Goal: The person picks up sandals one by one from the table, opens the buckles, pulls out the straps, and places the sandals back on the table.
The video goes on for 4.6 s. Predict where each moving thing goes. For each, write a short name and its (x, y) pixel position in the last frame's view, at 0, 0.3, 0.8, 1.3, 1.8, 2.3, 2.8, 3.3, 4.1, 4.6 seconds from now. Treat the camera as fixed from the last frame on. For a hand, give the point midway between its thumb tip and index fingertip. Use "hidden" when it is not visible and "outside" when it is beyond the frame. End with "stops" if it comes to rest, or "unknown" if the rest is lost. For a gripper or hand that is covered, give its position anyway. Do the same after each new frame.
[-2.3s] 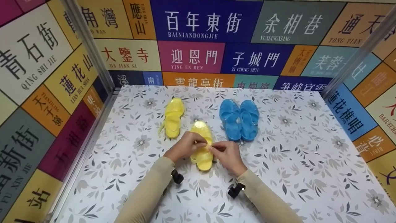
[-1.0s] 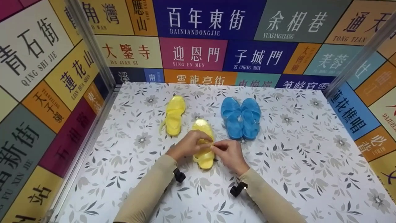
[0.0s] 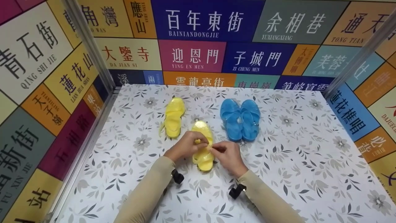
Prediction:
left hand: (212, 142) (214, 143) (214, 143) (213, 142) (214, 143) (214, 141) (209, 139) (209, 137) (204, 157) (205, 155)
right hand: (213, 144) (213, 144) (213, 144) (212, 144) (213, 144) (213, 144) (214, 144) (212, 146) (212, 157) (210, 156)

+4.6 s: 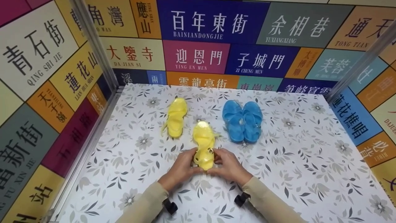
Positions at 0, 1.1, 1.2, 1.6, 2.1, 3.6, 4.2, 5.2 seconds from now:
yellow sandal: (204, 146) (201, 126) (201, 125) (199, 121) (198, 118) stops
left hand: (207, 155) (203, 136) (202, 135) (198, 131) (196, 127) (208, 142) (220, 139) (232, 130)
right hand: (212, 157) (208, 136) (208, 135) (205, 130) (203, 128) (218, 142) (240, 143) (244, 137)

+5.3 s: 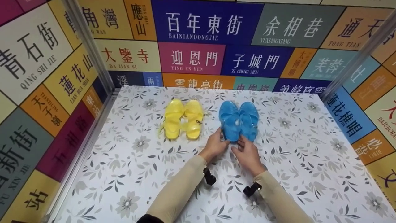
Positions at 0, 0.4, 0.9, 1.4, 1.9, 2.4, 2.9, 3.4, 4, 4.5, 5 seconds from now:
blue sandal: (230, 121) (230, 121) (230, 121) (229, 121) (228, 124) (226, 132) (223, 141) (219, 145) stops
left hand: (229, 130) (229, 130) (229, 129) (227, 130) (227, 133) (225, 143) (223, 159) (219, 166) (218, 162) (217, 157) (214, 148)
right hand: (241, 138) (237, 135) (238, 134) (238, 134) (237, 135) (234, 145) (231, 156) (228, 161) (229, 163) (230, 158) (230, 141)

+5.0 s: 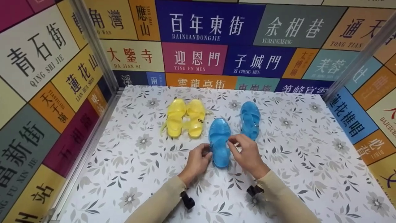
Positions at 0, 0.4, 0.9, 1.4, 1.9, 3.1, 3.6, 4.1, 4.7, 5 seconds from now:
right hand: (231, 139) (214, 140) (215, 144) stops

